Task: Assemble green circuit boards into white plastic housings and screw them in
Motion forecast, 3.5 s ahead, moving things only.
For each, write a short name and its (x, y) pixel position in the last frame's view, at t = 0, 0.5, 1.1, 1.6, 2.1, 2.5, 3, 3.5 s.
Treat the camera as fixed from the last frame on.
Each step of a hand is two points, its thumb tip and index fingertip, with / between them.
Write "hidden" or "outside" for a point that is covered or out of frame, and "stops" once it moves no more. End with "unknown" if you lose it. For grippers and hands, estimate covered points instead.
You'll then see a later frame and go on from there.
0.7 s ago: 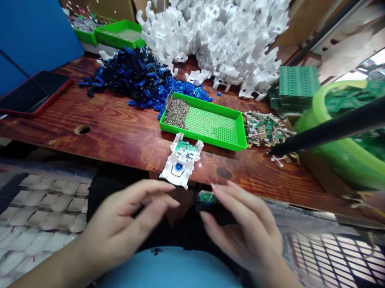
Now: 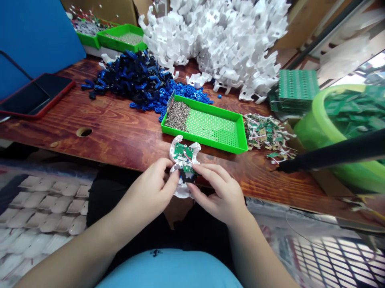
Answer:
small green circuit board on black mount with red and white wire: (188, 173) (188, 193) (183, 197) (183, 196) (185, 198) (185, 198) (175, 197) (171, 197)
white plastic housing with green circuit board: (183, 165) (185, 181) (180, 183) (180, 182) (178, 182) (178, 183) (176, 183) (175, 183)
left hand: (181, 170)/(180, 170) (178, 183)/(179, 178) (172, 190)/(176, 181) (172, 189)/(176, 180) (174, 199)/(174, 181) (175, 206)/(174, 181) (181, 200)/(177, 179) (177, 198)/(175, 176)
right hand: (193, 185)/(193, 166) (195, 208)/(192, 188) (190, 209)/(188, 191) (192, 208)/(187, 190) (191, 209)/(187, 190) (197, 206)/(189, 188) (186, 211)/(181, 200) (190, 214)/(180, 194)

